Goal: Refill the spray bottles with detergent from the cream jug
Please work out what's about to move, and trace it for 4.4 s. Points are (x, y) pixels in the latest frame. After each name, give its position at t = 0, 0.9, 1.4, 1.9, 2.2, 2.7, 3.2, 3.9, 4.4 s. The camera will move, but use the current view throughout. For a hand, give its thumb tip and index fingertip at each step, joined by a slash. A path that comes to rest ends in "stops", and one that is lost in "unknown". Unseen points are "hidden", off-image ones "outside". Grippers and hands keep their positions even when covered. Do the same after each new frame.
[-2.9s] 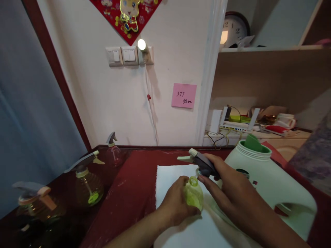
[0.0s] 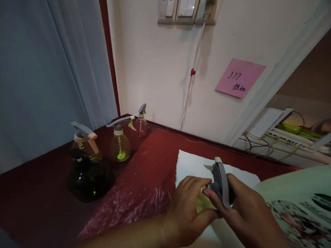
grey trigger spray head: (220, 183) (212, 188) (207, 181) (218, 183) (223, 184) (227, 188) (230, 188) (222, 185) (219, 185)
left hand: (219, 213)/(213, 183) (210, 195)/(212, 186) (215, 197)/(206, 180) (212, 193)/(206, 187) (214, 194)/(208, 185) (211, 190)/(210, 186) (217, 195)/(209, 182) (211, 200)/(204, 176) (210, 210)/(194, 171)
right hand: (206, 189)/(217, 193) (219, 182)/(215, 189) (213, 183)/(211, 182) (224, 173)/(217, 174) (237, 188)/(213, 190) (234, 185)/(208, 182) (231, 182)/(203, 180) (229, 186)/(211, 158) (215, 191)/(207, 163)

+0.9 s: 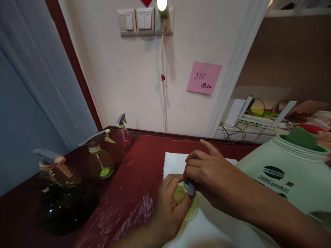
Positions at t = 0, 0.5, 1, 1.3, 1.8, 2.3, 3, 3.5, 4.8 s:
grey trigger spray head: (190, 186) (186, 180) (192, 180) (195, 180) (200, 183) (200, 183) (198, 181) stops
left hand: (191, 192)/(192, 184) (195, 194)/(187, 179) (192, 190)/(188, 185) (194, 191)/(189, 183) (191, 188)/(192, 183) (196, 191)/(190, 180) (193, 197)/(186, 175) (194, 206)/(178, 172) (195, 205)/(181, 173)
right hand: (196, 178)/(192, 186) (191, 180)/(190, 180) (196, 169)/(191, 172) (208, 181)/(187, 189) (207, 178)/(182, 182) (202, 177)/(175, 181) (204, 180)/(187, 157) (191, 188)/(184, 163) (189, 191)/(186, 170)

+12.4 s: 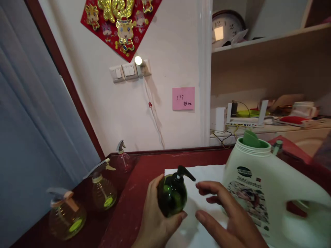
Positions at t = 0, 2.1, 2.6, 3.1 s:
dark green round bottle: (172, 196) (184, 210) (184, 209) (182, 207)
dark pump head with tube: (183, 173) hidden (226, 189) (230, 190)
left hand: (182, 210)/(163, 176) (189, 233)/(176, 190) (194, 232)/(176, 189) (193, 230)/(174, 186)

